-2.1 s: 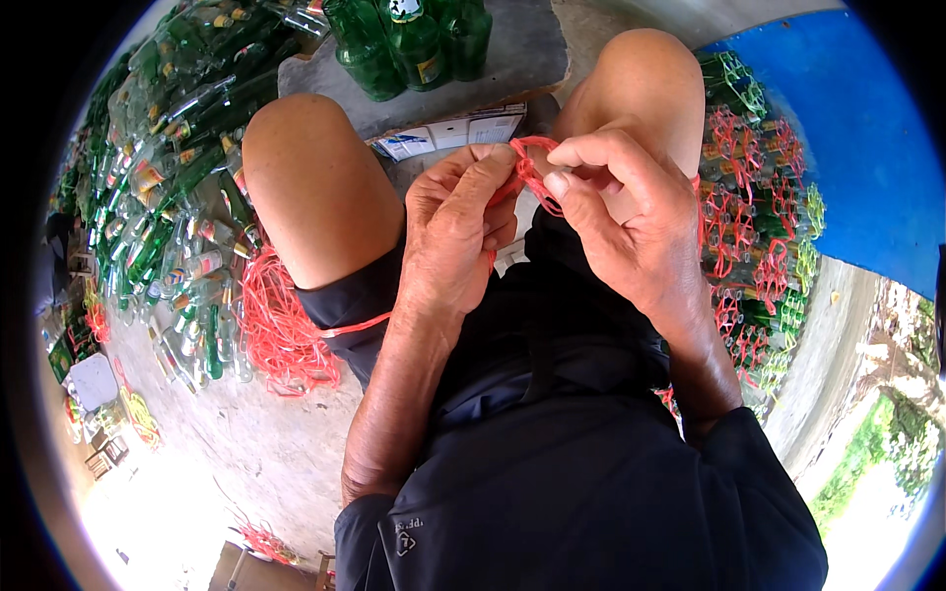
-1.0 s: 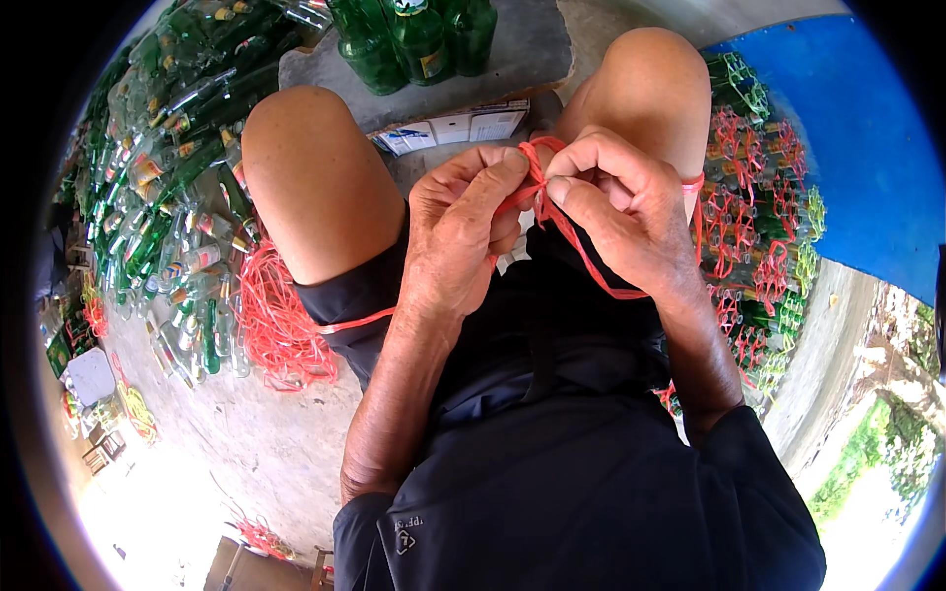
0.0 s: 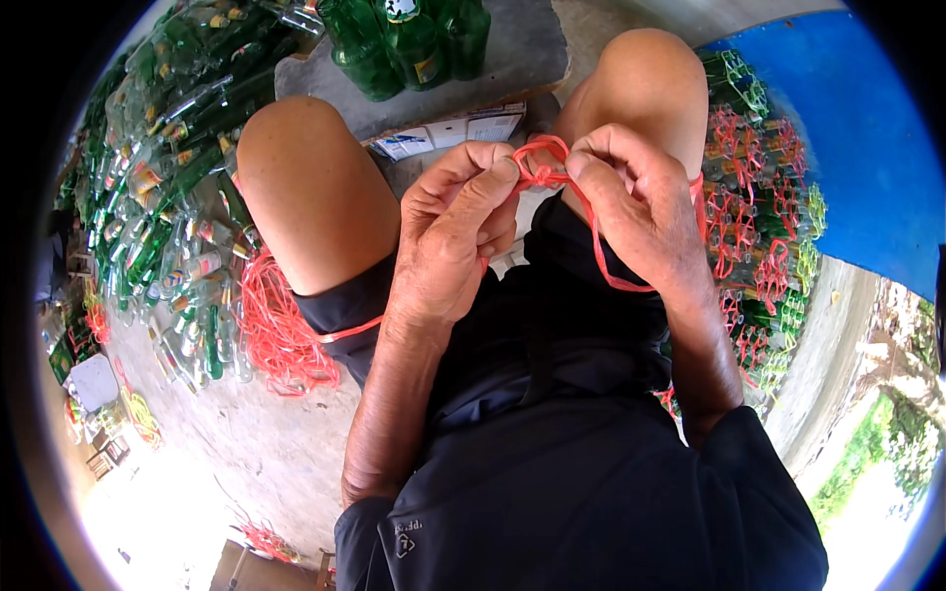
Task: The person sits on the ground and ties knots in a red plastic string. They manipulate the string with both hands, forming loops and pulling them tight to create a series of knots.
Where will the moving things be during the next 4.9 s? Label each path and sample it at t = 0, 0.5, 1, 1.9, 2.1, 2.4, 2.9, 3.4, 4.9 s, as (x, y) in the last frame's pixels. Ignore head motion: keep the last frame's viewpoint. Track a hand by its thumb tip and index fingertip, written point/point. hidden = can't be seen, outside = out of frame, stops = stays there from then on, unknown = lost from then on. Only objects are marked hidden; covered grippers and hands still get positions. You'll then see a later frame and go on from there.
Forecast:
left hand: (502, 163)/(521, 168) (489, 149)/(514, 159) (496, 153)/(513, 163) (517, 171)/(530, 169) (516, 173)/(531, 170) (518, 169)/(532, 172) (514, 167)/(527, 178) (504, 164)/(519, 184) (526, 186)/(531, 199)
right hand: (576, 162)/(571, 170) (569, 171)/(571, 176) (561, 185)/(566, 177) (555, 175)/(555, 178) (563, 170)/(560, 178) (555, 174)/(555, 184) (560, 169)/(556, 178) (558, 167)/(555, 175) (548, 173)/(549, 189)

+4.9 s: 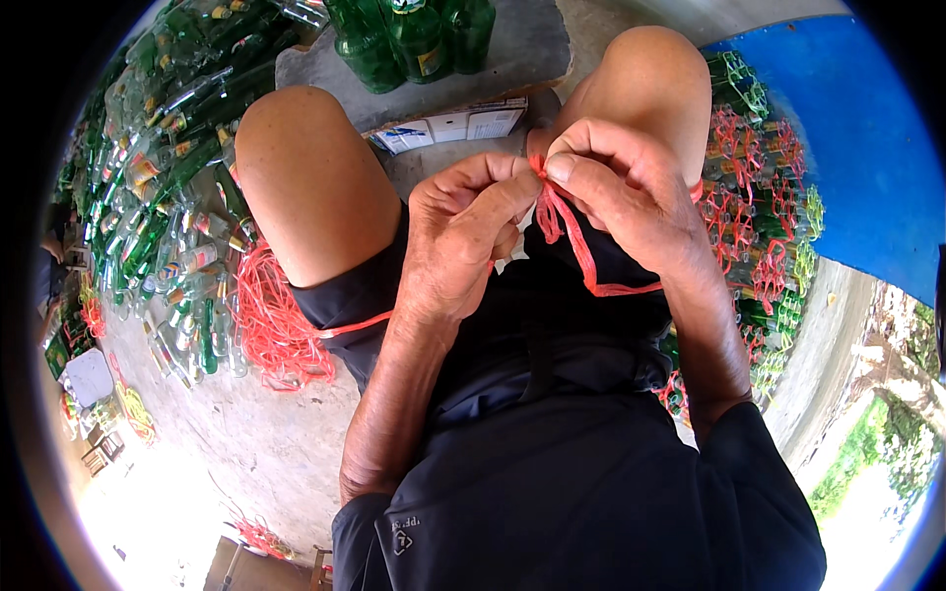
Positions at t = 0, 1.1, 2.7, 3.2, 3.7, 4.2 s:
red plastic string: (542, 180) (534, 186) (527, 144) (526, 148) (538, 150) (537, 156)
left hand: (532, 176)/(536, 190) (524, 196)/(535, 197) (505, 136)/(519, 153) (496, 136)/(510, 157) (518, 151)/(531, 167) (519, 164)/(525, 181)
right hand: (555, 164)/(554, 180) (548, 181)/(548, 200) (598, 158)/(593, 135) (553, 202)/(566, 190) (567, 182)/(570, 182) (575, 173)/(573, 187)

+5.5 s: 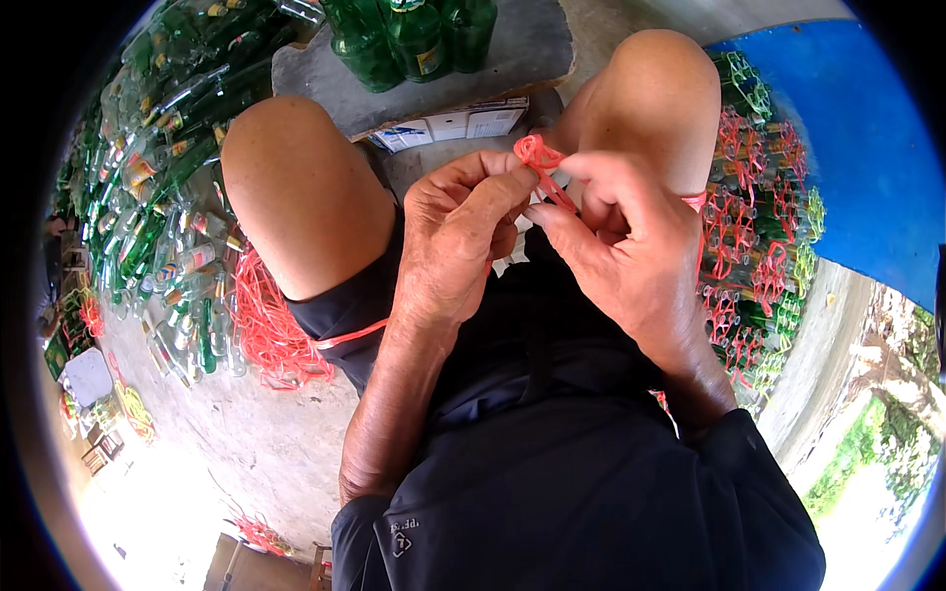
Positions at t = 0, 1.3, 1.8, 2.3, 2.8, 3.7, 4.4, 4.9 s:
red plastic string: (537, 160) (537, 161) (541, 165) (554, 179) (556, 186) (549, 182) (555, 191) (562, 207)
left hand: (523, 170)/(531, 186) (524, 170)/(539, 186) (518, 179)/(525, 159) (543, 193)/(545, 181) (541, 195)/(536, 200) (539, 188)/(543, 197) (547, 204)/(549, 201) (547, 213)/(547, 208)
right hand: (548, 212)/(573, 182) (549, 203)/(558, 211) (556, 200)/(568, 215) (571, 196)/(575, 217) (587, 202)/(597, 226) (609, 160)/(605, 171) (583, 188)/(584, 192) (590, 207)/(589, 212)

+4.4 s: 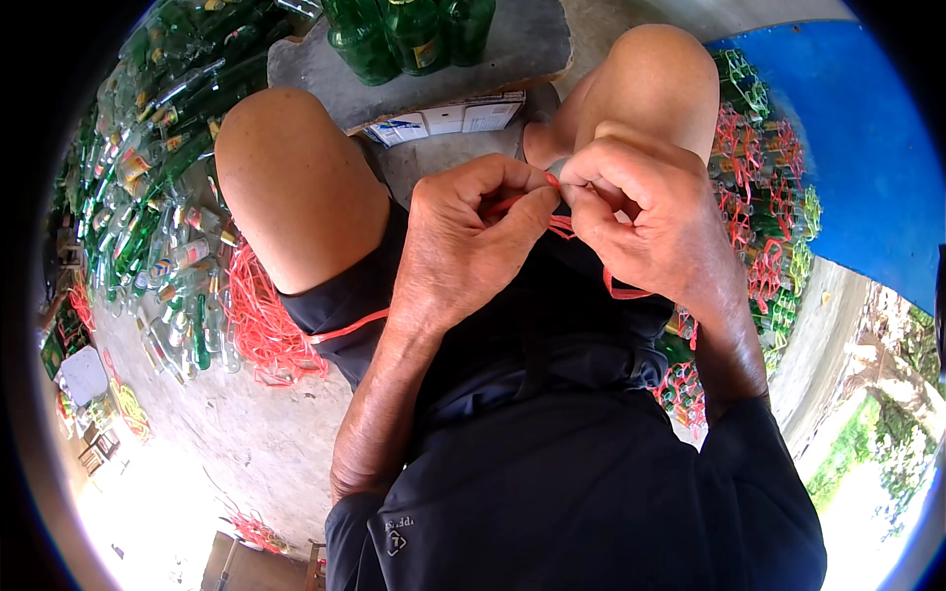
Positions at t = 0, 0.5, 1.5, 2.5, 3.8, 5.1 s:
red plastic string: (553, 183) (560, 199) (558, 181) (557, 197) (550, 220) (543, 228)
left hand: (544, 195)/(547, 193) (545, 205)/(545, 200) (537, 188)/(537, 184) (522, 180)/(530, 168) (527, 215)/(524, 207) (516, 218)/(519, 211)
right hand: (582, 180)/(583, 184) (588, 199)/(587, 205) (574, 169)/(573, 185) (561, 171)/(552, 179) (572, 207)/(577, 200) (559, 210)/(553, 215)

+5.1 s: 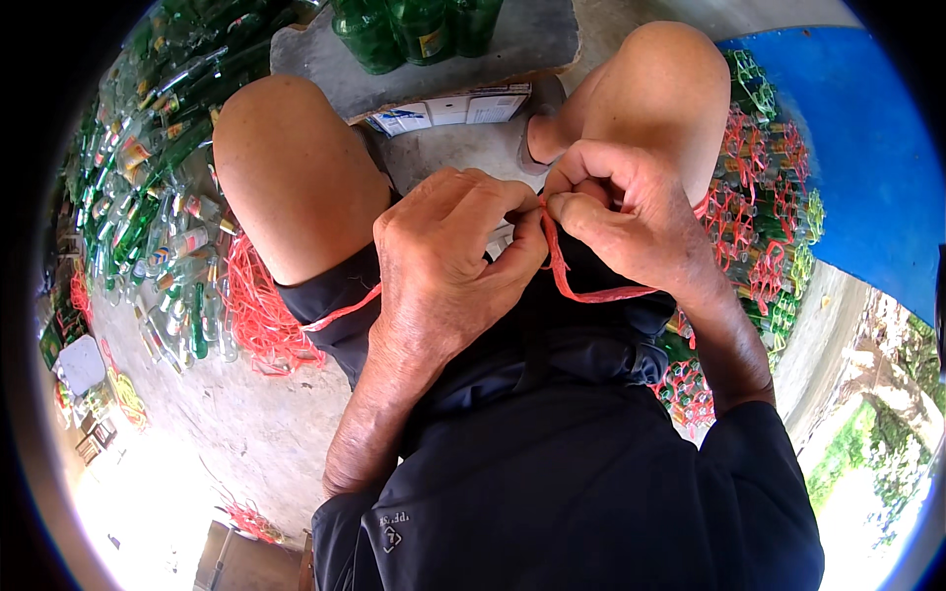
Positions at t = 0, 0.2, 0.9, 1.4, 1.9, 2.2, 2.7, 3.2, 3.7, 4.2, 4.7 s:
red plastic string: (547, 223) (545, 223) (541, 233) (540, 236) (532, 210) (537, 206) (531, 197) (534, 198) (541, 197) stops
left hand: (520, 212)/(523, 204) (513, 216)/(519, 207) (516, 224)/(518, 218) (517, 224)/(516, 215) (504, 214)/(504, 200) (517, 218)/(515, 208) (511, 210)/(509, 207) (508, 205)/(511, 202) (526, 207)/(528, 202) (526, 211)/(534, 208) (518, 208)/(536, 234)
right hand: (564, 205)/(557, 210) (558, 205)/(550, 212) (552, 215)/(553, 223) (553, 218)/(554, 225) (547, 200)/(544, 212) (548, 191)/(543, 200) (559, 204)/(558, 201) (593, 190)/(566, 195) (544, 239)/(540, 220) (554, 228)/(560, 221) (553, 186)/(557, 199)

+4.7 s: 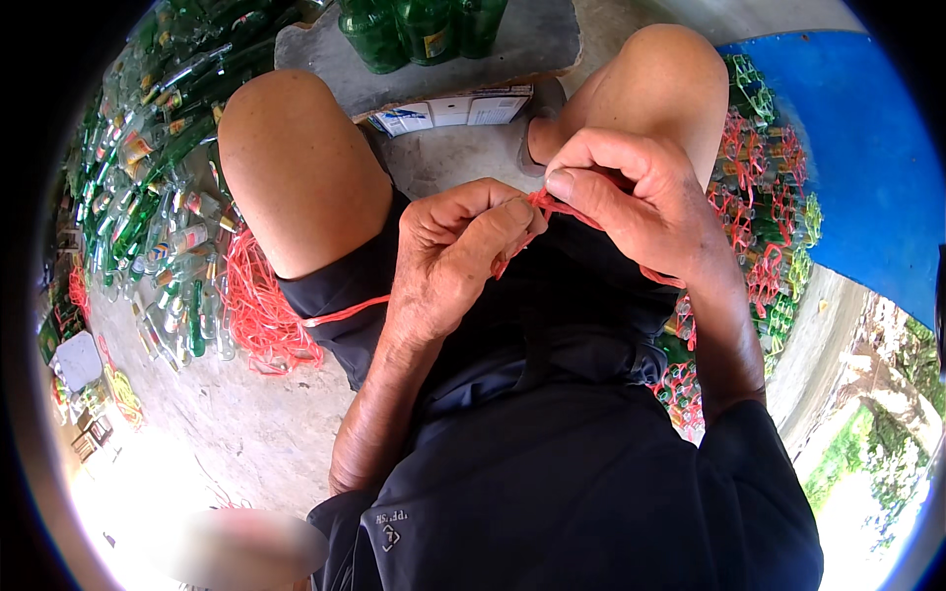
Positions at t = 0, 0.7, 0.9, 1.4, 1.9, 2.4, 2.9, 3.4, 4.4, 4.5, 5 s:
red plastic string: (542, 199) (528, 199) (532, 198) (535, 197) (537, 199) (541, 192) (534, 204) (534, 208) (524, 184) (525, 185) (530, 203)
left hand: (521, 203)/(538, 229) (498, 199)/(529, 229) (498, 197)/(530, 230) (505, 193)/(534, 233) (497, 183)/(516, 227) (498, 179)/(512, 189) (523, 209)/(529, 201) (522, 212)/(533, 209) (514, 186)/(518, 179) (513, 186)/(517, 178) (524, 213)/(522, 195)
right hand: (556, 182)/(559, 195) (586, 178)/(576, 145) (576, 196)/(568, 181) (559, 195)/(569, 193) (560, 195)/(571, 194) (564, 191)/(568, 191) (558, 197)/(563, 196) (558, 200)/(566, 199) (560, 233)/(566, 209) (566, 229)/(568, 205) (557, 194)/(563, 174)

